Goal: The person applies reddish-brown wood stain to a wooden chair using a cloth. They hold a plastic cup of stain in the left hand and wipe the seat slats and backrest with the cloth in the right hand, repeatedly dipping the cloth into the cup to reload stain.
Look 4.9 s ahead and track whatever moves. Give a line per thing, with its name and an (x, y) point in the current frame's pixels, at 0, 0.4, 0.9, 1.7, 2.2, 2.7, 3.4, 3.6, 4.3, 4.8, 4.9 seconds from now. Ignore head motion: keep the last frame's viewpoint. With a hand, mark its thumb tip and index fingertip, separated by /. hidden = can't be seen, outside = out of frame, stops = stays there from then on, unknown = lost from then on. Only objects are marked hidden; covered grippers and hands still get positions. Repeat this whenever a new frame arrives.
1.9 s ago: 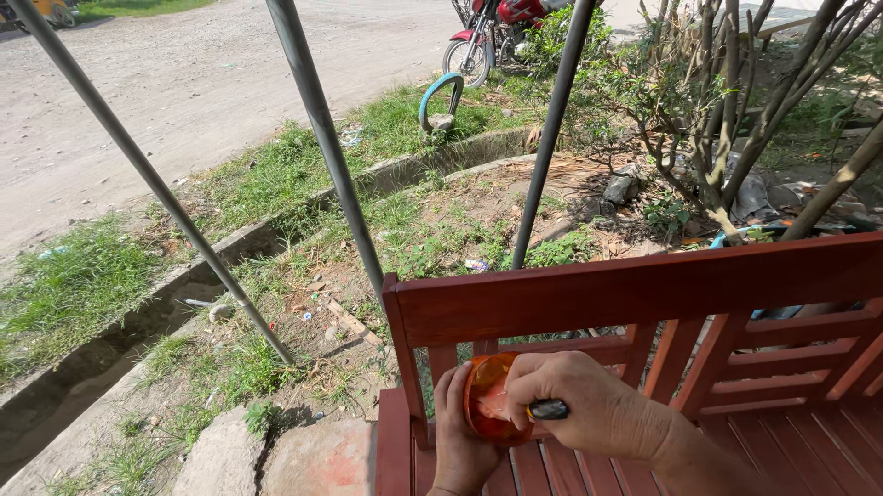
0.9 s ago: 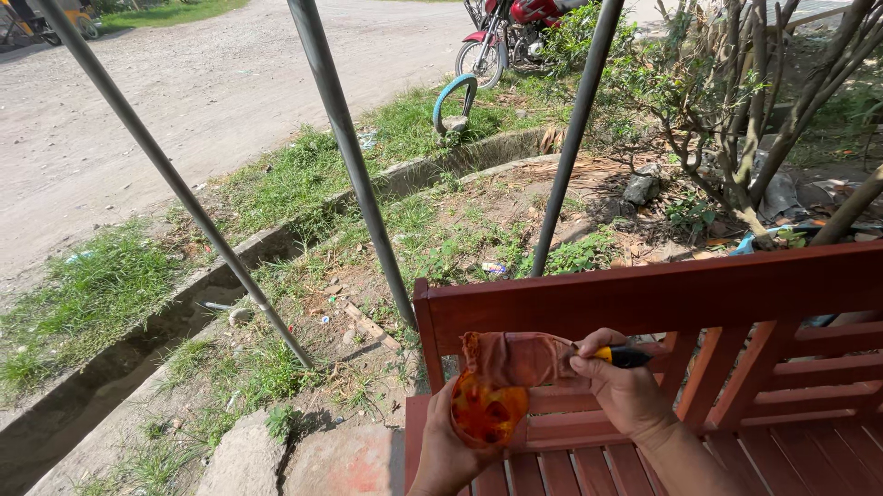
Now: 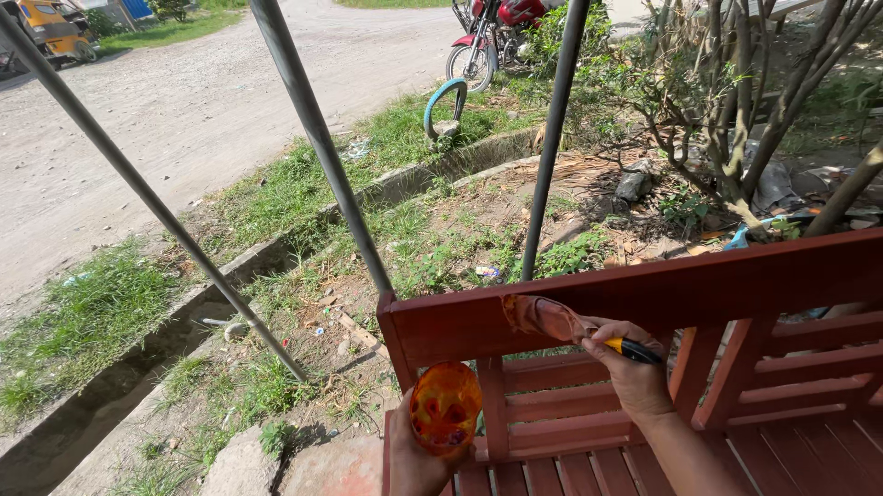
orange-stained plastic cup: (446, 409) (564, 383) (629, 366) (422, 408) (344, 430) (369, 428) (483, 401) (472, 403) (359, 426) (350, 420) (350, 419)
cloth-wrapped brush with black and yellow handle: (579, 329) (776, 303) outside (611, 354) (447, 384) (489, 386) (787, 334) (779, 333) (473, 389) (430, 359) (435, 345)
left hand: (470, 446)/(414, 384) (591, 421)/(524, 358) (654, 403)/(587, 341) (453, 437)/(389, 393) (380, 456)/(307, 425) (408, 449)/(335, 421) (519, 428)/(449, 386) (506, 435)/(432, 393) (395, 448)/(318, 418) (386, 446)/(311, 414) (386, 443)/(312, 411)
right hand: (588, 341)/(596, 341) (785, 314)/(799, 311) outside (584, 360)/(599, 361) (425, 403)/(437, 400) (492, 402)/(496, 398) (791, 339)/(799, 341) (774, 340)/(774, 341) (474, 400)/(471, 395) (434, 371)/(436, 369) (437, 359)/(441, 356)

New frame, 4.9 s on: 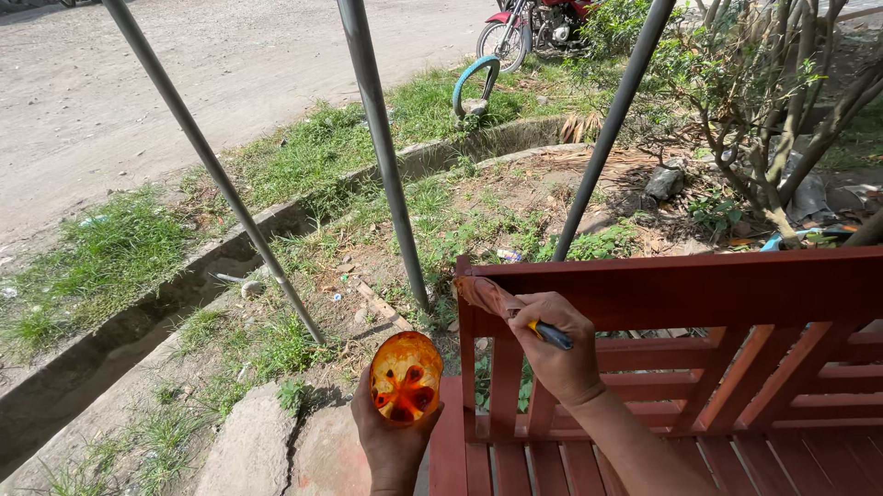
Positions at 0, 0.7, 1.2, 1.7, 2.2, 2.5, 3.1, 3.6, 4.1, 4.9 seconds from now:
orange-stained plastic cup: (406, 378) (415, 403) (425, 397) (429, 404) (418, 403) (420, 402) (422, 406) (420, 403) (425, 392) (427, 399)
cloth-wrapped brush with black and yellow handle: (513, 311) (498, 412) (503, 423) (499, 458) (499, 455) (502, 413) (496, 469) (486, 464) (508, 447) (489, 437)
left hand: (440, 405)/(368, 366) (451, 427)/(383, 393) (461, 417)/(395, 392) (467, 422)/(403, 404) (455, 424)/(388, 409) (459, 419)/(390, 405) (460, 424)/(393, 408) (456, 421)/(389, 405) (463, 410)/(397, 394) (467, 422)/(397, 398)
right hand: (514, 325)/(520, 323) (497, 422)/(501, 419) (500, 440)/(510, 436) (497, 474)/(503, 468) (497, 468)/(503, 463) (501, 424)/(509, 423) (498, 484)/(500, 477) (494, 481)/(487, 478) (510, 460)/(513, 455) (483, 436)/(484, 433)

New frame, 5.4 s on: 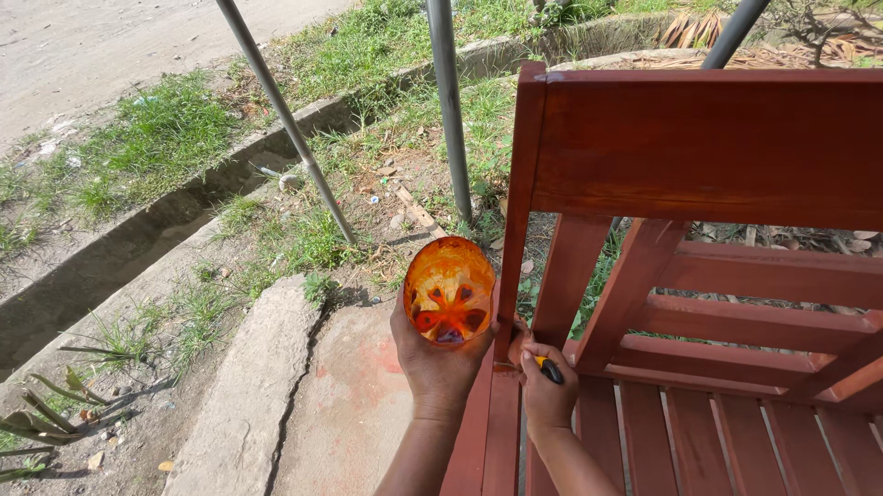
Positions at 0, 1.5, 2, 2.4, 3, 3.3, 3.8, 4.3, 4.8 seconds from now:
orange-stained plastic cup: (450, 291) (449, 196) (495, 169) (441, 180) (433, 179) (508, 169) (522, 182) (409, 194) (376, 193)
cloth-wrapped brush with black and yellow handle: (534, 351) (603, 262) outside (755, 255) (635, 218) outside outside (726, 209) (591, 175)
left hand: (495, 322)/(409, 284) (510, 236)/(408, 190) (557, 213)/(444, 162) (504, 219)/(395, 173) (497, 218)/(386, 175) (579, 215)/(467, 162) (594, 219)/(485, 172) (472, 226)/(368, 196) (443, 225)/(335, 193)
right hand: (523, 351)/(520, 348) (595, 284)/(598, 283) outside (738, 270)/(741, 261) (626, 238)/(635, 229) outside outside (675, 229)/(689, 225) (582, 213)/(592, 207)

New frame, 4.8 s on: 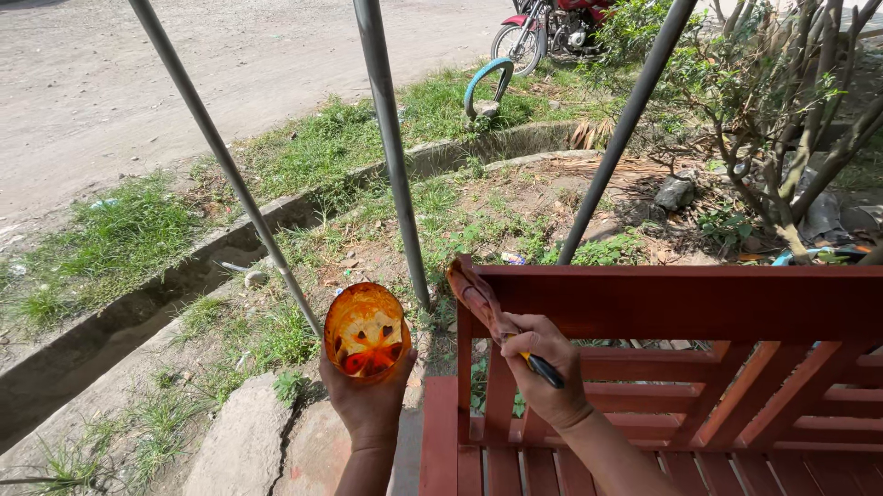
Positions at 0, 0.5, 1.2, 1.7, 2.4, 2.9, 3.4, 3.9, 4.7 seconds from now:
orange-stained plastic cup: (366, 332) (356, 352) (392, 294) (501, 293) (626, 307) (542, 319) (406, 351) (418, 349) (694, 322)
cloth-wrapped brush with black and yellow handle: (504, 324) (480, 398) (505, 258) (709, 269) outside (805, 333) (554, 332) (561, 363) (860, 364)
left hand: (414, 352)/(336, 333) (400, 370)/(323, 352) (441, 319)/(364, 295) (548, 322)/(468, 284) (678, 329)/(591, 298) (590, 341)/(506, 313) (457, 367)/(375, 355) (471, 369)/(389, 356) (741, 343)/(660, 317)
right hand: (502, 347)/(506, 345) (484, 417)/(483, 415) (510, 248)/(515, 244) (713, 262)/(721, 257) outside (781, 340)/(795, 340) (538, 350)/(545, 349) (575, 386)/(575, 387) outside/(882, 382)

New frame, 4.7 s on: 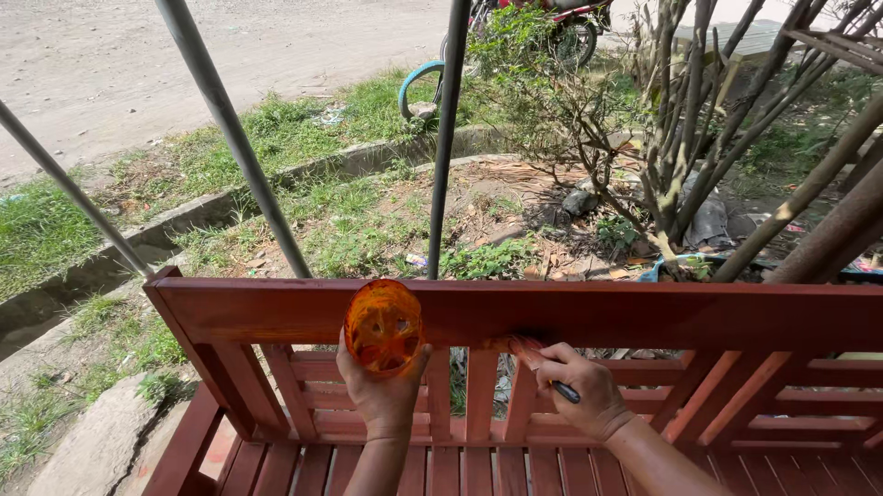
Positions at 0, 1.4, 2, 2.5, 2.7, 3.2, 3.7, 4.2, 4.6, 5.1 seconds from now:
orange-stained plastic cup: (384, 328) (547, 378) (558, 393) (516, 383) (546, 378) (725, 363) (758, 365) (662, 365) (581, 355) (489, 346)
cloth-wrapped brush with black and yellow handle: (538, 365) (580, 399) (641, 371) (651, 349) (704, 345) outside outside outside (741, 340) (582, 350)
left hand: (427, 347)/(351, 323) (570, 411)/(515, 339) (570, 437)/(535, 354) (535, 421)/(494, 352) (572, 419)/(523, 348) (752, 399)/(696, 332) (791, 401)/(724, 334) (694, 402)/(635, 340) (616, 387)/(554, 331) (527, 374)/(463, 331)
right hand: (554, 381)/(547, 381) (587, 411)/(586, 412) (661, 386)/(672, 384) (664, 362)/(678, 360) (717, 357)/(732, 356) outside outside (870, 350)/(882, 352) (719, 351)/(731, 351) (576, 371)/(584, 369)

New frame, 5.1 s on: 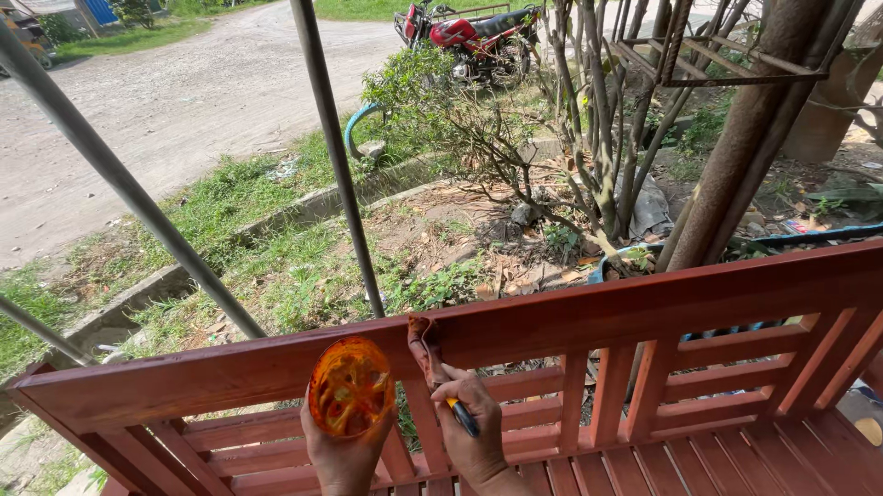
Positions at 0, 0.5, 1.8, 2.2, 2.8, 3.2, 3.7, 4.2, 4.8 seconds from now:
orange-stained plastic cup: (350, 387) (452, 354) (684, 302) (682, 303) (694, 300) (699, 303) (704, 302) (704, 305) (720, 302)
cloth-wrapped brush with black and yellow handle: (439, 375) (587, 339) outside outside outside outside outside outside outside
left hand: (391, 408)/(324, 376) (491, 375)/(424, 342) (723, 328)/(655, 282) (723, 328)/(652, 284) (736, 327)/(662, 282) (738, 328)/(667, 282) (745, 326)/(673, 281) (744, 329)/(673, 284) (759, 327)/(690, 281)
right hand: (436, 397)/(439, 394) (595, 353)/(598, 347) outside outside outside outside outside (879, 332)/outside outside

